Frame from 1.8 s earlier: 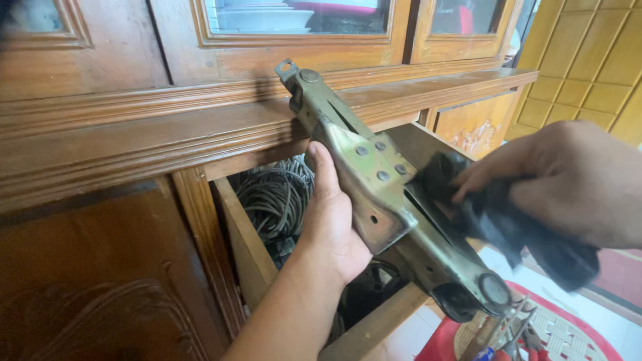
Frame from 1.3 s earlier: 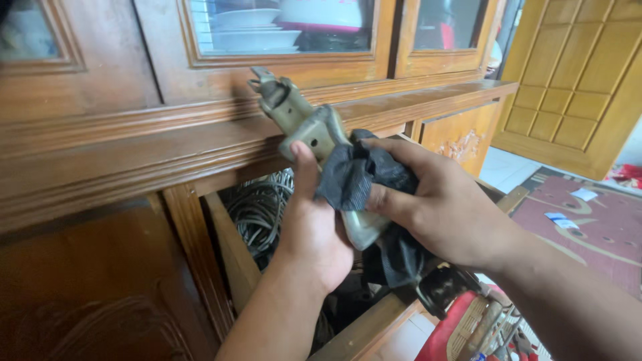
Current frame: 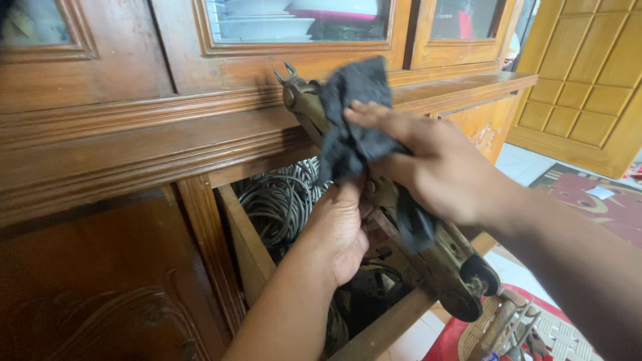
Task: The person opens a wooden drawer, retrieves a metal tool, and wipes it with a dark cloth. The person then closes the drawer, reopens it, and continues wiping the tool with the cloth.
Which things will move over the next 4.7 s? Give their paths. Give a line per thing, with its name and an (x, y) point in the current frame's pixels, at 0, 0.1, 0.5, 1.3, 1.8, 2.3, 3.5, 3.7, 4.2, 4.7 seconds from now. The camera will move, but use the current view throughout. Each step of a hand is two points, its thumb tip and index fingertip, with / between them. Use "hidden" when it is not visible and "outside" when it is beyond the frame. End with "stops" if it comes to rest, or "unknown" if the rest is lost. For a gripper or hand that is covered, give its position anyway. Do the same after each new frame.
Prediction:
metal scissor jack: (389, 199) (386, 214) (377, 187) (380, 193) (381, 184) (382, 206) (388, 197) (386, 199) (386, 196) (379, 195)
dark cloth: (361, 135) (383, 168) (547, 177) (379, 167) (458, 190) (350, 138) (346, 103) (317, 97) (396, 107) (338, 105)
left hand: (357, 162)/(379, 163) (356, 164)/(383, 168) (347, 159)/(367, 184) (354, 165)/(377, 166) (345, 151)/(384, 164) (295, 145)/(374, 144) (344, 150)/(389, 161) (342, 151)/(385, 163) (343, 146)/(387, 158) (337, 149)/(379, 154)
right hand: (381, 167)/(356, 120) (412, 202)/(381, 155) (571, 181)/(526, 145) (404, 207)/(369, 151) (485, 201)/(443, 155) (349, 162)/(313, 97) (318, 87)/(312, 80) (311, 105)/(320, 108) (375, 93)/(380, 98) (337, 104)/(345, 119)

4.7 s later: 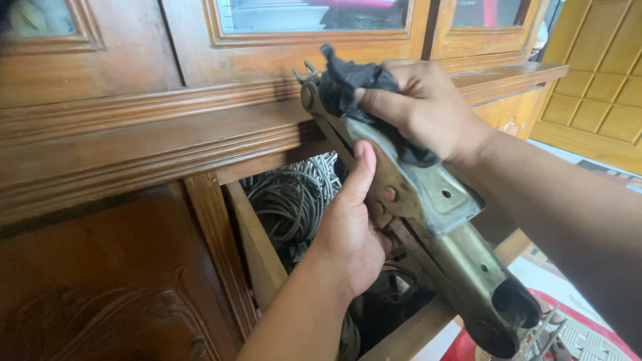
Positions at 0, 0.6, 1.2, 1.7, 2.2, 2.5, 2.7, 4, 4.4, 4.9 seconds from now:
metal scissor jack: (406, 199) (411, 205) (396, 196) (403, 212) (379, 157) (398, 199) (398, 201) (390, 162) (406, 210) (397, 180)
dark cloth: (363, 95) (363, 108) (461, 204) (386, 164) (485, 206) (441, 151) (431, 153) (508, 195) (411, 153) (441, 155)
left hand: (362, 146)/(406, 151) (359, 152)/(408, 157) (356, 148)/(410, 160) (369, 155)/(408, 159) (338, 138)/(414, 156) (351, 138)/(416, 146) (348, 142)/(411, 148) (338, 144)/(411, 154) (327, 142)/(405, 154) (352, 140)/(403, 155)
right hand: (362, 94)/(370, 111) (369, 88)/(379, 100) (484, 224)/(473, 188) (400, 185)/(397, 109) (417, 261)/(395, 179) (387, 219)/(372, 162) (399, 220)/(365, 161) (415, 266)/(392, 220) (356, 151)/(347, 61) (412, 208)/(428, 153)

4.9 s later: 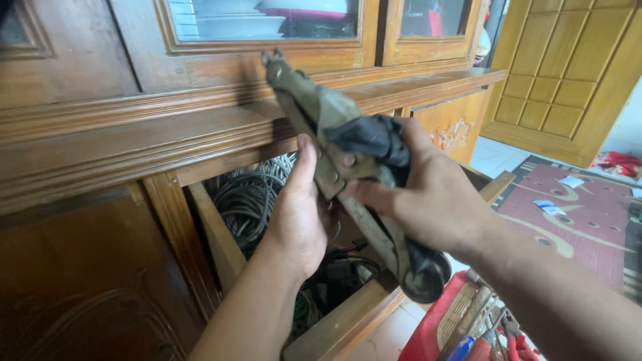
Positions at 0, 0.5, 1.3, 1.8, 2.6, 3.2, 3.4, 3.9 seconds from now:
metal scissor jack: (346, 168) (334, 157) (343, 153) (338, 154) (343, 173) (339, 163) (334, 162) (341, 158)
dark cloth: (381, 145) (381, 134) (350, 105) (448, 146) (332, 108) (316, 102) (325, 103) (381, 114)
left hand: (303, 134)/(352, 147) (308, 143)/(304, 128) (312, 135)/(320, 140) (309, 141)/(330, 153) (302, 141)/(331, 157) (308, 143)/(331, 158) (308, 144)/(331, 157) (308, 142)/(330, 151)
right hand: (358, 192)/(372, 145) (360, 158)/(339, 164) (342, 122)/(327, 99) (441, 99)/(416, 106) (346, 140)/(312, 107) (326, 126)/(328, 87) (334, 142)/(324, 110) (382, 136)/(407, 122)

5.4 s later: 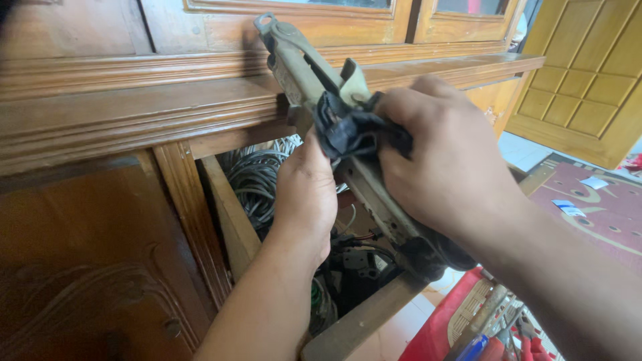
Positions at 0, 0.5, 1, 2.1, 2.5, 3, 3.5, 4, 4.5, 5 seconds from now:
metal scissor jack: (353, 160) (356, 156) (361, 171) (360, 167) (346, 133) (350, 103) (343, 92) (357, 126) (355, 164) (359, 169)
dark cloth: (356, 130) (350, 114) (308, 59) (307, 74) (343, 111) (347, 104) (353, 85) (356, 96) (322, 48) (328, 65)
left hand: (319, 121)/(351, 130) (323, 125)/(348, 137) (321, 116)/(368, 130) (291, 114)/(378, 127) (311, 113)/(375, 129) (323, 129)/(384, 140) (326, 115)/(388, 131) (298, 77)/(380, 101) (250, 74)/(355, 82) (259, 85)/(360, 94)
right hand: (394, 141)/(388, 118) (382, 133)/(376, 116) (277, 108)/(300, 63) (311, 106)/(312, 84) (352, 166)/(354, 142) (340, 175)/(342, 154) (353, 153)/(352, 130) (353, 162)/(358, 139) (339, 92)/(327, 52) (342, 115)/(328, 74)

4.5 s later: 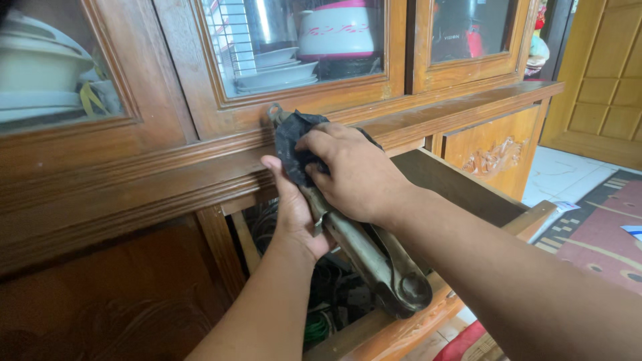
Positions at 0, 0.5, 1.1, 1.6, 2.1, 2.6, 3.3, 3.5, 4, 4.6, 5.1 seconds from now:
metal scissor jack: (339, 213) (342, 217) (339, 220) (341, 218) (345, 218) (348, 219) (350, 206) (342, 206) (352, 203) (365, 189) (371, 190)
dark cloth: (301, 145) (304, 157) (308, 158) (332, 171) (320, 158) (317, 149) (405, 229) (378, 230) (395, 223) (399, 208) (452, 214)
left hand: (260, 161)/(338, 152) (266, 168)/(342, 161) (274, 173)/(343, 164) (277, 170)/(347, 166) (278, 171)/(347, 165) (283, 172)/(351, 164) (288, 168)/(354, 163) (285, 166)/(352, 160) (296, 164)/(347, 161) (355, 171)/(380, 184) (363, 176)/(376, 185)
right hand: (314, 171)/(305, 147) (316, 186)/(305, 161) (319, 183)/(304, 158) (337, 205)/(321, 180) (328, 187)/(318, 162) (316, 170)/(306, 148) (368, 245)/(397, 200) (351, 275)/(396, 187) (364, 258)/(393, 198) (375, 208)/(361, 227) (460, 145)/(459, 162)

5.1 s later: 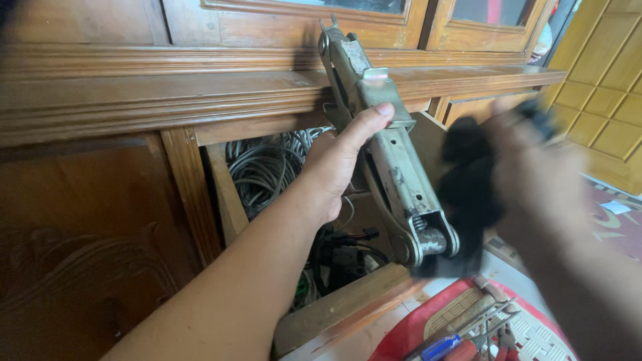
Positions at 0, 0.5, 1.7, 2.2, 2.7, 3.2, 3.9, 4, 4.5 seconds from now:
dark cloth: (471, 175) (405, 87) (422, 104) (391, 81) (385, 80) (383, 81) (454, 87) (443, 82) (413, 84)
left hand: (382, 111)/(385, 133) (391, 111)/(380, 119) (388, 117)/(382, 122) (388, 114)/(386, 124) (387, 115)/(384, 121) (386, 121)/(383, 124) (389, 117)/(385, 124) (389, 117)/(387, 124) (395, 115)/(388, 125)
right hand: (504, 90)/(492, 115) (420, 52)/(407, 62) (396, 93)/(394, 87) (386, 90)/(377, 77) (388, 94)/(379, 84) (397, 114)/(376, 97) (437, 51)/(439, 36) (425, 48)/(426, 33) (379, 60)/(378, 57)

